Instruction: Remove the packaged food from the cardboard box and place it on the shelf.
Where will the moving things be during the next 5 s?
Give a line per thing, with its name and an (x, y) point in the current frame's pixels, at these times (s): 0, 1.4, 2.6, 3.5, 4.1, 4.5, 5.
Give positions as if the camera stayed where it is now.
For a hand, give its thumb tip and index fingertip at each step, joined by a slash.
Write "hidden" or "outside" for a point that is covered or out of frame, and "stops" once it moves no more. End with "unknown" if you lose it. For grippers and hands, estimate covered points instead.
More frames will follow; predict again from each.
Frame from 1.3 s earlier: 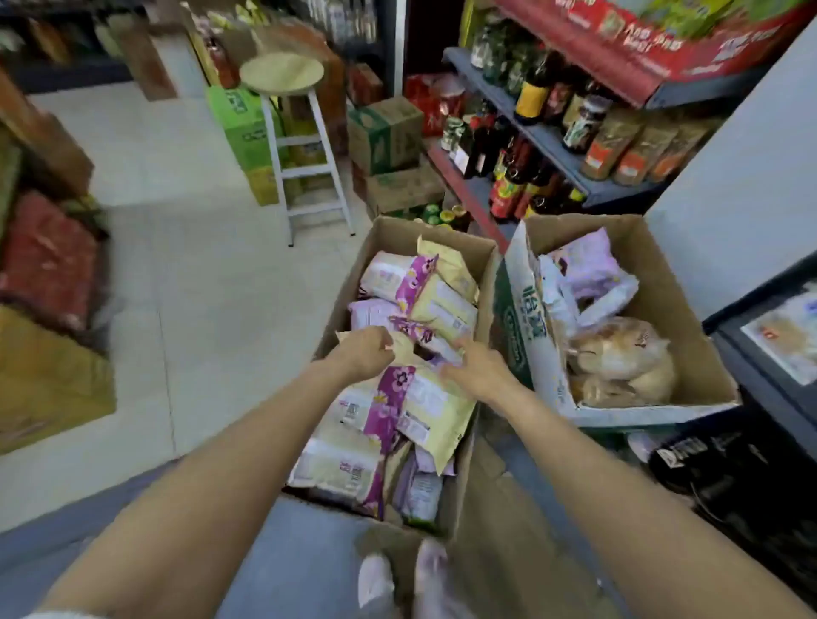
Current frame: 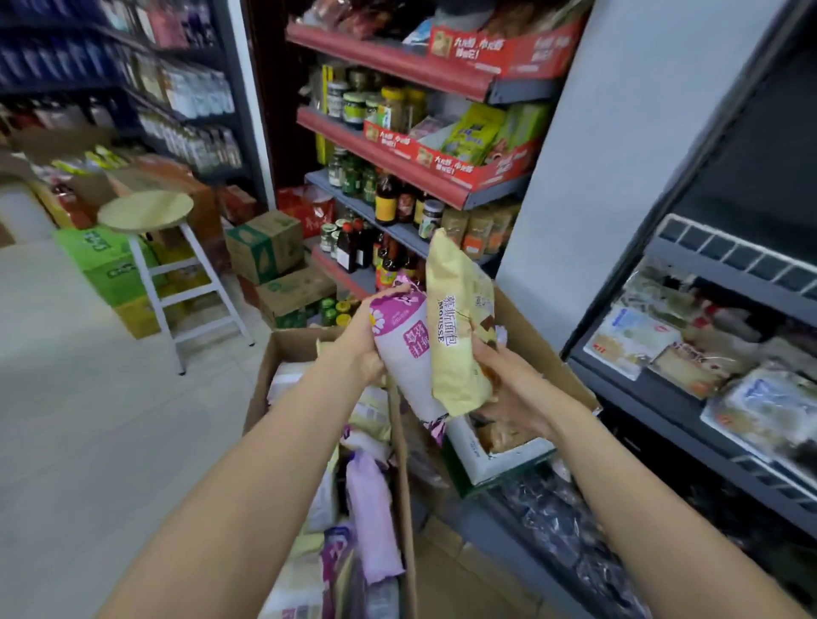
white and magenta purple-rice bread pack: (408, 357) (767, 149) (740, 135) outside (815, 175) outside outside
yellow mousse bread pack: (460, 325) outside (769, 151) (762, 150) (757, 147) (759, 145) (776, 150)
left hand: (398, 297)/(424, 306) (780, 151)/(724, 143) (733, 130)/(714, 125) (760, 177)/(815, 120) (771, 168)/(815, 119) (768, 161)/(798, 121) (711, 173)/(700, 170)
right hand: (459, 338)/(449, 331) outside (759, 156)/(787, 165) outside outside outside (739, 179)/(718, 173)

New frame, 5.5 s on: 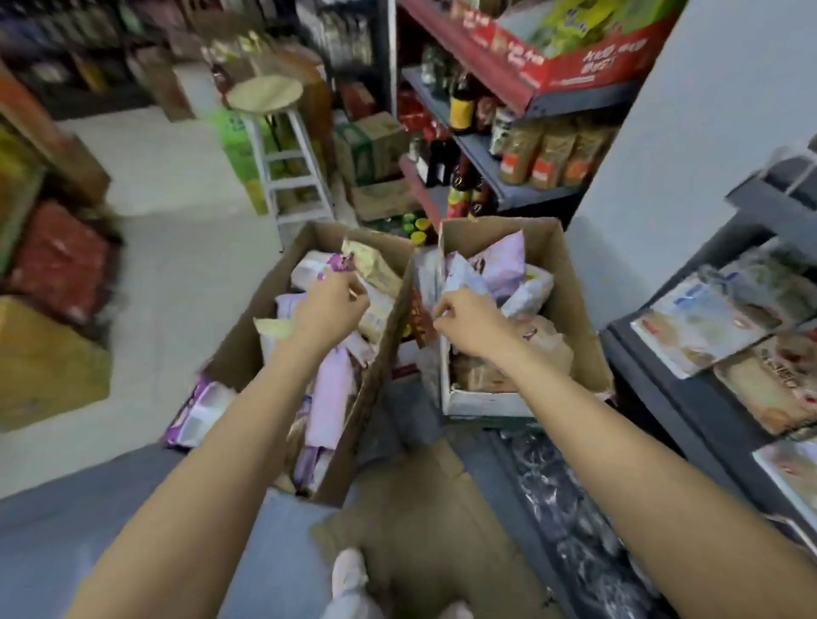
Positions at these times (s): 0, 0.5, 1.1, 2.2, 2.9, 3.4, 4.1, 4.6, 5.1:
yellow mousse bread pack: (274, 337) (273, 346) (276, 347) (722, 126) outside outside outside stops
lilac and blue taro bread pack: (331, 396) (314, 392) (310, 340) outside outside outside outside outside outside
left hand: (362, 295)/(362, 296) (255, 363)/(255, 326) (269, 341)/(271, 328) (763, 16)/(764, 24) outside outside outside outside outside
right hand: (439, 320)/(433, 321) (311, 379)/(330, 346) (319, 343)/(350, 300) (692, 134)/(769, 101) outside outside outside outside outside

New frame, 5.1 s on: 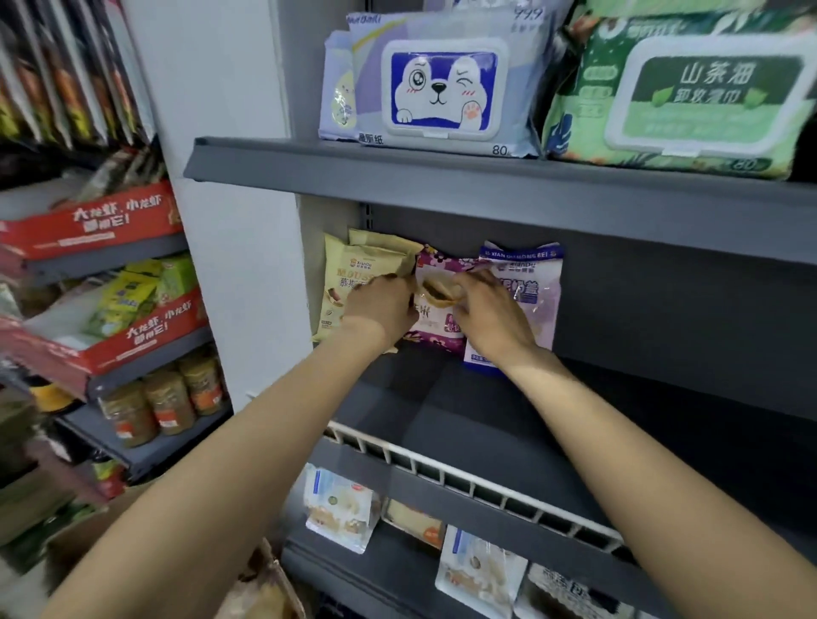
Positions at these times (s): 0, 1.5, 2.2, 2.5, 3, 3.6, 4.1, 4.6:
white and magenta purple-rice bread pack: hidden outside outside outside outside (239, 413) (490, 309) (431, 298)
yellow mousse bread pack: hidden hidden outside outside outside (201, 385) (342, 301) (355, 286)
left hand: (407, 303)/(412, 281) outside outside outside outside (212, 339)/(202, 350) (351, 278)/(318, 283) (367, 262)/(342, 268)
right hand: (457, 304)/(444, 274) outside outside outside outside (286, 339)/(349, 317) (475, 307)/(520, 294) (419, 304)/(456, 295)

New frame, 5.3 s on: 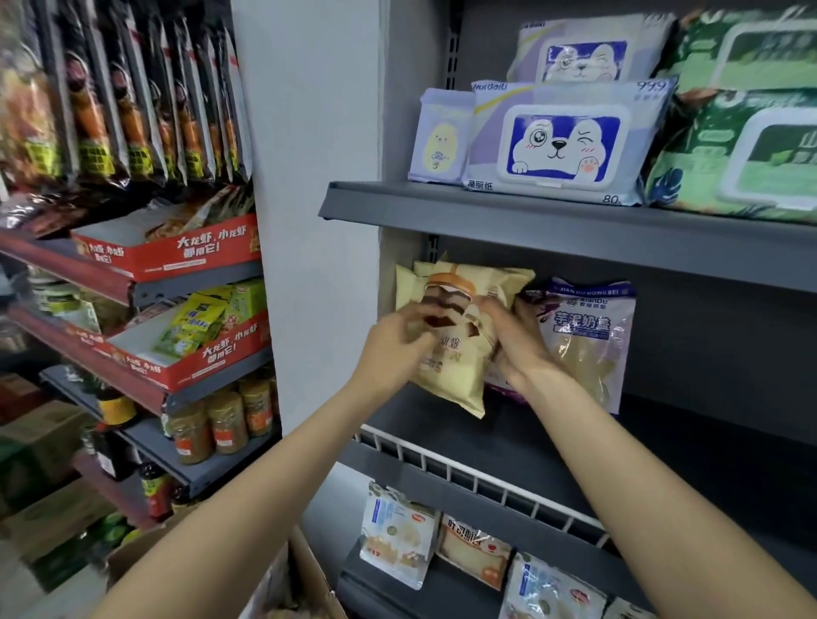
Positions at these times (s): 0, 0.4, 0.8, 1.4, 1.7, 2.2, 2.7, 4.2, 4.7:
white and magenta purple-rice bread pack: (511, 364) (511, 364) (511, 364) (504, 321) (505, 329) (503, 344) stops
yellow mousse bread pack: (462, 332) (411, 319) (409, 311) (418, 326) (422, 339) stops
white and magenta purple-rice bread pack: hidden hidden hidden hidden hidden hidden hidden outside (365, 460)
left hand: (433, 337)/(441, 309) (391, 336)/(381, 309) (376, 290)/(340, 240) (407, 322)/(389, 256) (413, 337)/(387, 274) (325, 372)/(329, 356) outside outside (234, 612)/(232, 575)
right hand: (473, 297)/(478, 289) (431, 307)/(459, 285) (417, 288)/(439, 277) (456, 339)/(473, 288) (471, 356)/(469, 294) (378, 375)/(361, 363) outside outside (329, 481)/(307, 521)

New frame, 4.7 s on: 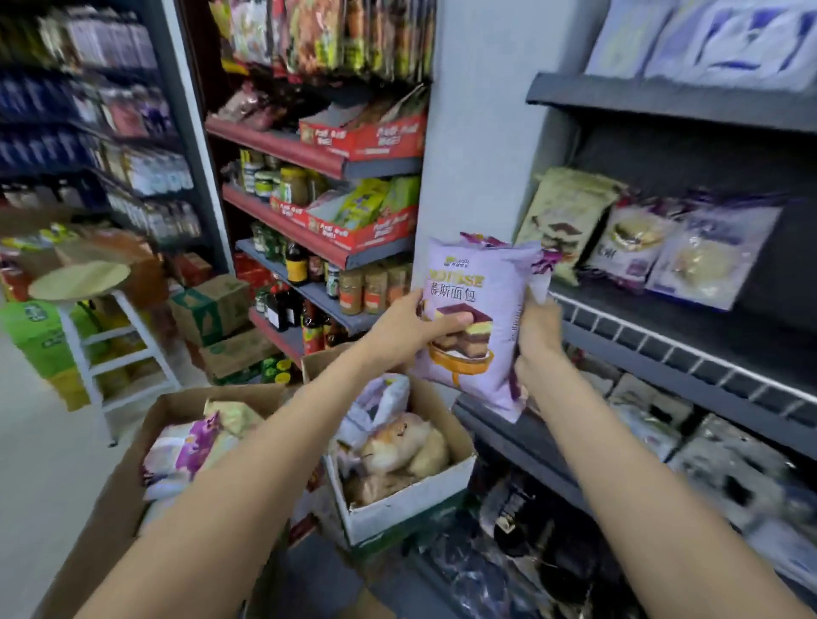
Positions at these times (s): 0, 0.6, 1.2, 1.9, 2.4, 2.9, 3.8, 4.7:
lilac mousse bread pack: (474, 323) (665, 232) (724, 246) (610, 213) (709, 218) outside outside outside
white and magenta purple-rice bread pack: (536, 271) (780, 268) outside (659, 239) (642, 238) stops
yellow walnut bread pack: (220, 451) hidden hidden hidden hidden hidden hidden (187, 447)
left hand: (464, 323)/(460, 309) (687, 219)/(616, 222) (742, 243)/(671, 225) (617, 210)/(583, 203) (714, 209)/(688, 205) (740, 276)/(761, 211) (651, 243)/(636, 239) (175, 487)/(158, 475)
right hand: (516, 274)/(503, 292) (774, 245)/(771, 241) outside (643, 235)/(643, 234) (754, 197)/(740, 198) outside (687, 260)/(667, 252) (224, 472)/(234, 447)

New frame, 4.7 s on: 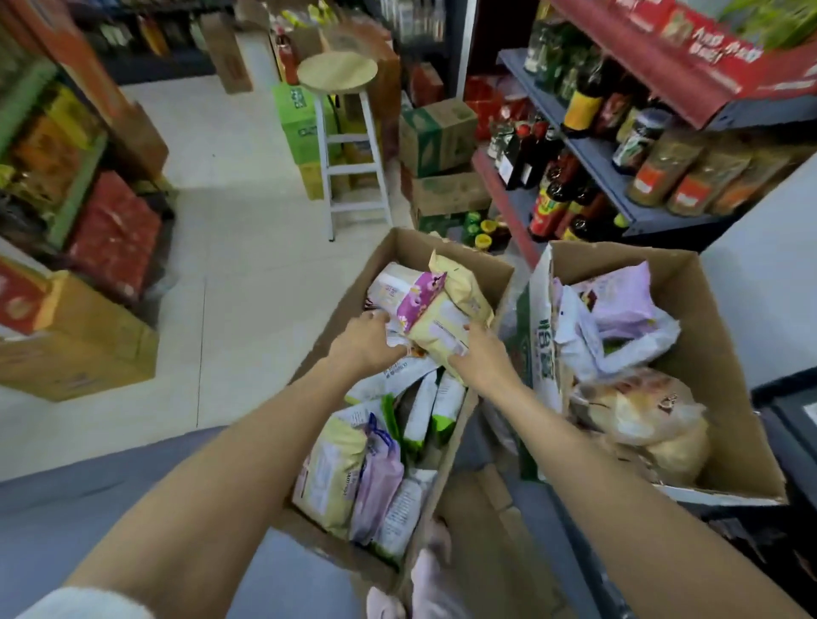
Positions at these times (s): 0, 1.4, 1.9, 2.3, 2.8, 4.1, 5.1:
white and magenta purple-rice bread pack: (405, 294) (483, 311) outside hidden hidden hidden hidden
yellow walnut bread pack: (444, 332) (558, 298) hidden hidden hidden hidden outside
left hand: (402, 345)/(387, 321) (494, 294)/(476, 294) unknown
right hand: (451, 354)/(462, 327) (526, 298)/(587, 266) unknown

